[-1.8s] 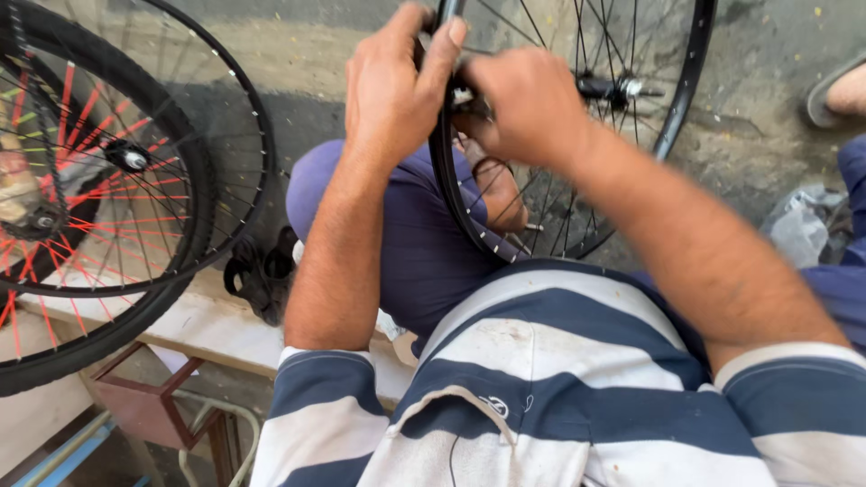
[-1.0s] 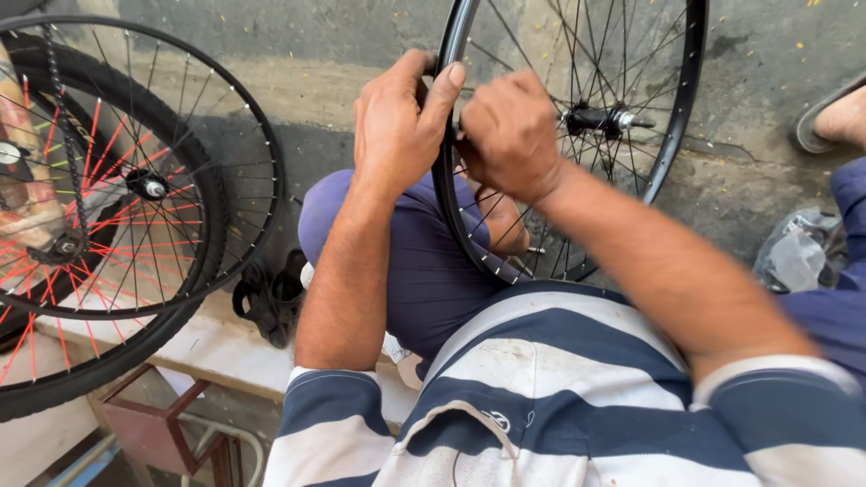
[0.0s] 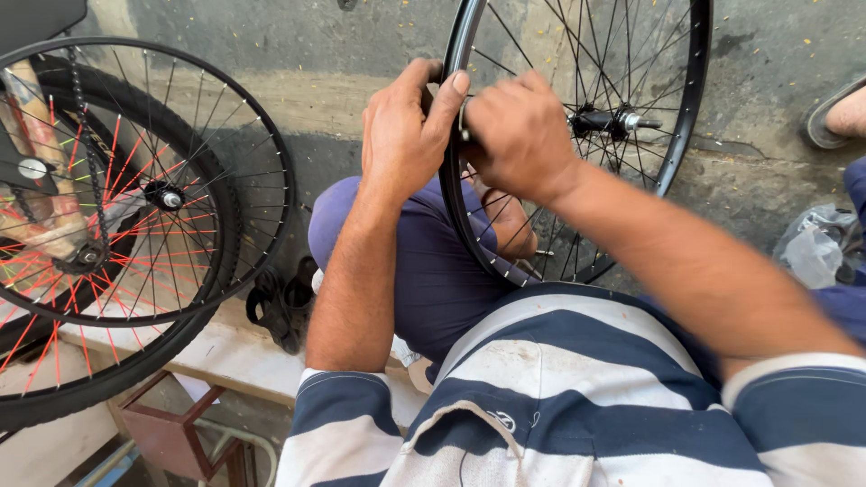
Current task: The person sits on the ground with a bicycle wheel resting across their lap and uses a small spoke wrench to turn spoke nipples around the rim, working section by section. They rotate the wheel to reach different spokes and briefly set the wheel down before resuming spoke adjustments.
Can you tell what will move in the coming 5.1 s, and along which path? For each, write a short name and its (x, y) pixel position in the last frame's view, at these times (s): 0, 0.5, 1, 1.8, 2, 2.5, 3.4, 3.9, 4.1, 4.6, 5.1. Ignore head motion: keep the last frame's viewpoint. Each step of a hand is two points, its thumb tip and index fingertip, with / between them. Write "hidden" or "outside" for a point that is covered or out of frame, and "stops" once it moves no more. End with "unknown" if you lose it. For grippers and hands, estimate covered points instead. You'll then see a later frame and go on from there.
small round metal spoke wrench: (464, 127) (473, 136) (472, 131) (473, 129) (476, 130) (474, 130) (470, 130) (472, 131) (480, 133) (473, 132) (493, 132)
right hand: (465, 139)/(478, 124) (482, 154)/(477, 131) (468, 154)/(477, 121) (478, 152)/(463, 110) (478, 162)/(459, 116) (469, 133)/(484, 133) (467, 147)/(456, 128) (474, 149)/(486, 138) (480, 143)/(477, 120) (477, 166)/(468, 128) (486, 141)/(494, 120)

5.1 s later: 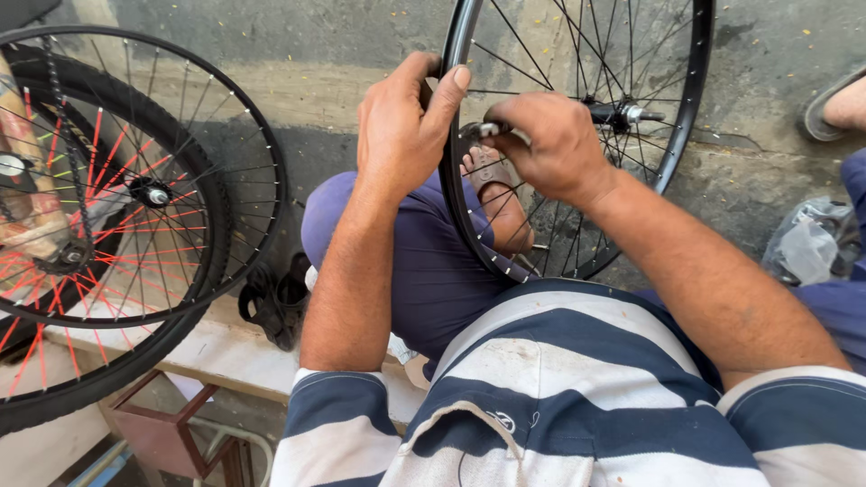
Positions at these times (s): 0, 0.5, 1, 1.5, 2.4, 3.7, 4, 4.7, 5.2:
black spoked bicycle wheel without tire: (591, 115) (594, 112) (593, 126) (577, 122) (583, 92) hidden (575, 109) (578, 107) (592, 111)
small round metal spoke wrench: (489, 130) (476, 124) (483, 137) (462, 171) (454, 155) (458, 170) (462, 169) (460, 162) (479, 163)
left hand: (466, 72)/(444, 74) (467, 68)/(443, 66) (473, 118)/(435, 63) (462, 48)/(442, 2) outside unknown
right hand: (481, 139)/(490, 117) (471, 156)/(480, 121) (483, 146)/(483, 126) (473, 194)/(469, 174) (451, 165)/(454, 142) (469, 187)/(450, 158) (460, 179)/(467, 155) (468, 189)/(458, 155) (479, 176)/(480, 153)

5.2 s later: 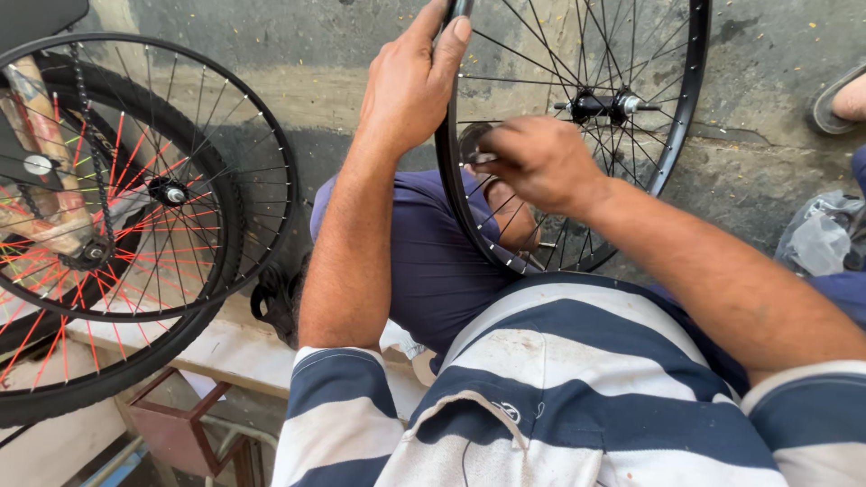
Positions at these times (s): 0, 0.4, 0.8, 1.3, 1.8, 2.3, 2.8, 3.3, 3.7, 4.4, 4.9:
black spoked bicycle wheel without tire: (589, 106) (588, 106) (591, 102) (591, 102) (583, 109) (571, 84) (591, 102) (632, 136) (618, 133) (588, 120) (589, 121)
small round metal spoke wrench: (482, 157) (471, 158) (473, 158) (474, 148) (474, 138) (469, 123) (374, 102) (513, 183) (508, 169) (510, 133) (521, 142)
left hand: (462, 24)/(452, 4) (464, 24)/(455, 6) (464, 25)/(455, 6) (464, 24)/(457, 8) (395, 65)/(402, 40) (484, 120)/(478, 117) (381, 81)/(362, 59) (522, 204)/(517, 154) (493, 138)/(443, 86) (474, 43)/(447, 40) (472, 45)/(448, 29)
right hand: (482, 170)/(483, 148) (472, 182)/(463, 142) (477, 166)/(482, 146) (468, 181)/(459, 162) (481, 179)/(473, 166) (475, 184)/(465, 168) (495, 177)/(483, 166) (522, 175)/(495, 149) (514, 168)/(504, 143) (522, 158)/(512, 129) (507, 175)/(523, 144)

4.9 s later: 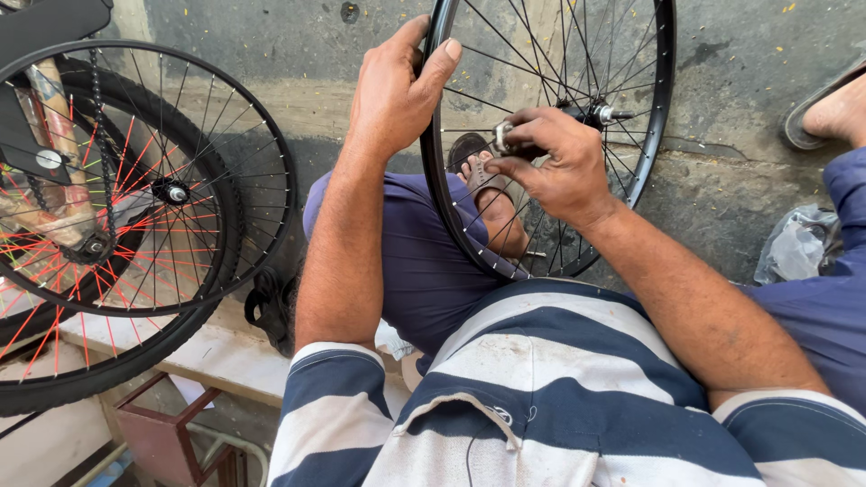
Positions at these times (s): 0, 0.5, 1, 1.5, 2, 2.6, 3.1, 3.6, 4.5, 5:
black spoked bicycle wheel without tire: (566, 118) (563, 114) (555, 110) (551, 111) (550, 111) stops
small round metal spoke wrench: (503, 137) (473, 126) (449, 125) stops
left hand: (457, 44)/(437, 32) (453, 33)/(427, 50) (451, 32)/(427, 48) (449, 33)/(423, 50) (449, 36)/(425, 48) (448, 39)/(423, 49) (444, 24)/(422, 43) stops
right hand: (490, 167)/(505, 138) (469, 155)/(479, 125) (460, 143)/(457, 114) (451, 138)/(445, 106) (452, 151)/(450, 117) (451, 146)/(441, 106) (443, 138)/(455, 129) (453, 124)/(443, 106) (456, 131)/(441, 109) (447, 125)/(439, 107)

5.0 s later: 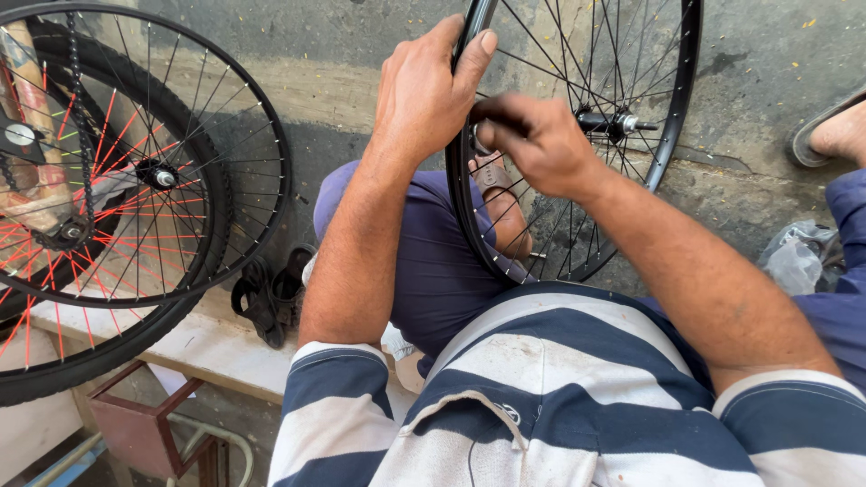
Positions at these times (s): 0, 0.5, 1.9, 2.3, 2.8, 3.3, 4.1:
black spoked bicycle wheel without tire: (589, 123) (587, 123) (585, 125) (602, 126) (595, 132) (595, 113) (601, 110)
small round metal spoke wrench: (482, 138) (485, 137) (479, 134) (494, 142) (520, 136) (477, 146) (479, 137)
left hand: (492, 32)/(462, 50) (493, 33)/(461, 52) (490, 40)/(464, 44) (489, 95)/(471, 73) (488, 50)/outside (471, 6)/outside (490, 15)/outside
right hand: (483, 133)/(473, 112) (482, 161)/(481, 113) (478, 156)/(486, 125) (492, 159)/(499, 135) (526, 161)/(529, 134) (488, 137)/(477, 126) (480, 155)/(484, 132)

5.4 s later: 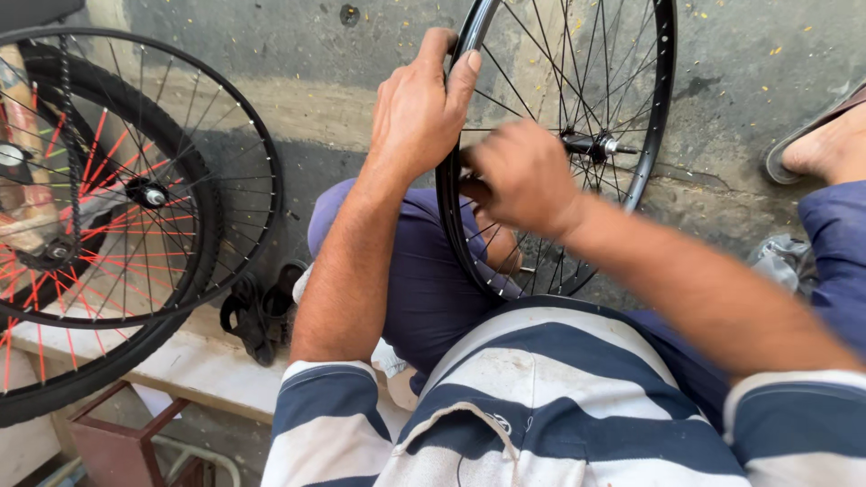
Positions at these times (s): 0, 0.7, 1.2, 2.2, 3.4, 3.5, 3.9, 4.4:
right hand: (463, 189)/(463, 155) (470, 198)/(454, 170) (474, 177)/(477, 157) (468, 197)/(469, 160) (467, 184)/(478, 164) (466, 176)/(480, 171) (472, 196)/(463, 150) (464, 190)/(456, 139)

